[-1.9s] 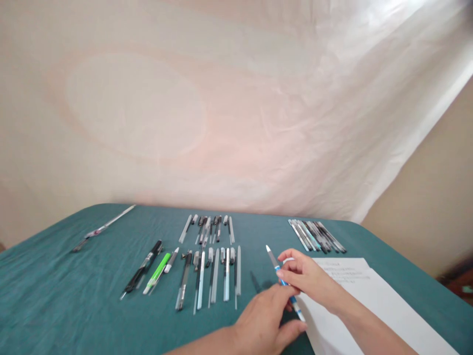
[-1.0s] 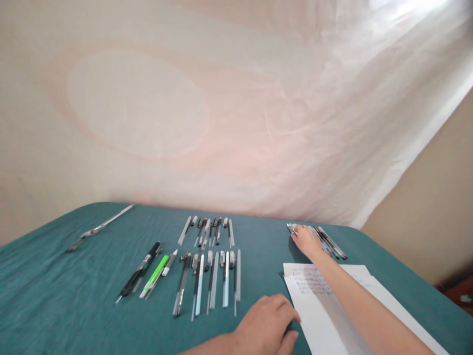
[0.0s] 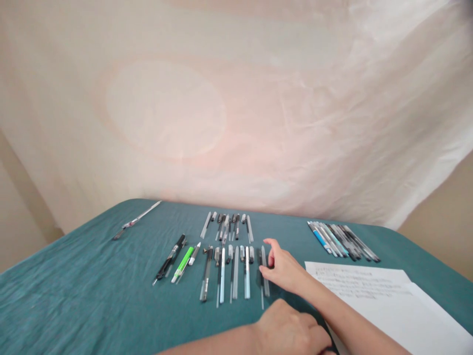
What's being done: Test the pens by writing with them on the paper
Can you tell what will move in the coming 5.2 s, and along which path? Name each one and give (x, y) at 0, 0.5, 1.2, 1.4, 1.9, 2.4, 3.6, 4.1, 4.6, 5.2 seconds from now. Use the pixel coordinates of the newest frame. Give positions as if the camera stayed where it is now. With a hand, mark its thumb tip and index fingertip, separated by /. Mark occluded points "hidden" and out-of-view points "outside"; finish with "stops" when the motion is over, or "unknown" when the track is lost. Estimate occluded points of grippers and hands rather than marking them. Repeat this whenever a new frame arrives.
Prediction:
translucent gray pen barrel: (265, 271) (284, 258) (286, 251) (293, 254) (270, 252) (272, 258) (286, 268) (283, 267) (289, 272) (272, 260)
thin ink refill: (262, 280) (270, 274) (284, 265) (283, 255) (319, 260) (304, 267) (322, 284) (316, 282) hidden hidden
small black pen end plug: (251, 260) (251, 260) (251, 260) (251, 260) (251, 260) (251, 260) (251, 260) hidden hidden (300, 258)
left hand: outside/(322, 348) (307, 303)/(312, 301) (293, 266)/(287, 265) (300, 274)/(294, 276) (283, 258)/(283, 264) (283, 257)/(281, 260) (295, 276)/(296, 269) (293, 271)/(296, 273) (299, 280)/(298, 273) (286, 261)/(284, 259)
right hand: (264, 267)/(264, 242) (285, 267)/(281, 250) (281, 252)/(279, 250) (283, 243)/(283, 244) (308, 251)/(308, 256) (312, 270)/(314, 277) (266, 266)/(257, 260) unknown

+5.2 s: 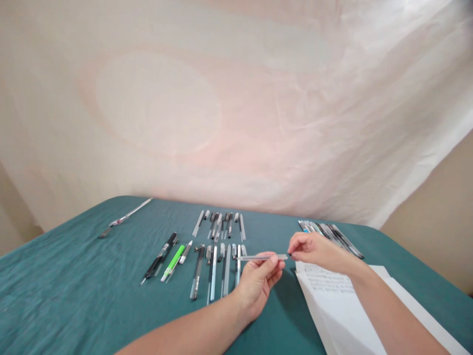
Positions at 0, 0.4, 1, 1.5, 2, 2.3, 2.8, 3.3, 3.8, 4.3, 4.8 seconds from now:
right hand: (293, 255)/(290, 255) (294, 261)/(292, 257) (291, 261)/(289, 256) (290, 257)/(289, 258) (289, 260)/(288, 258) (290, 262)/(288, 258) (289, 259)/(288, 258) (288, 258)/(288, 262) (285, 255)/(288, 266) (285, 254)/(291, 272) (288, 257)/(291, 257)

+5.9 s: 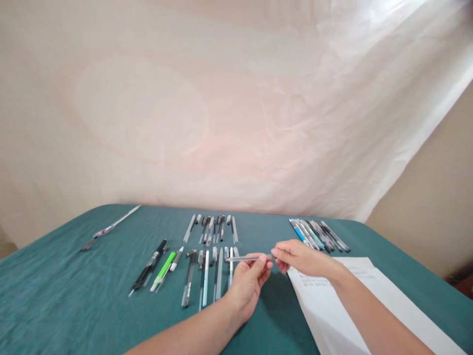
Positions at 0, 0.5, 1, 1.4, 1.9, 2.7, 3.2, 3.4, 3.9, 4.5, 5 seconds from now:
translucent gray pen barrel: (251, 258) (251, 257) (250, 257) (250, 256) (269, 262) (378, 266) (387, 279) stops
small black pen end plug: (274, 256) (273, 257) (276, 266) (278, 275) (281, 287) (407, 265) (418, 279) (416, 277) (413, 277) (418, 278) (413, 277)
left hand: (266, 257)/(266, 257) (265, 256)/(266, 257) (265, 255)/(265, 257) (266, 256)/(266, 259) (275, 262)/(281, 275) (311, 330)/(323, 311) (317, 337)/(318, 311) stops
right hand: (274, 252)/(280, 266) (273, 251)/(279, 266) (272, 255)/(278, 264) (272, 255)/(281, 269) (271, 259)/(254, 248) (352, 262)/(350, 266) (362, 274)/(368, 286) stops

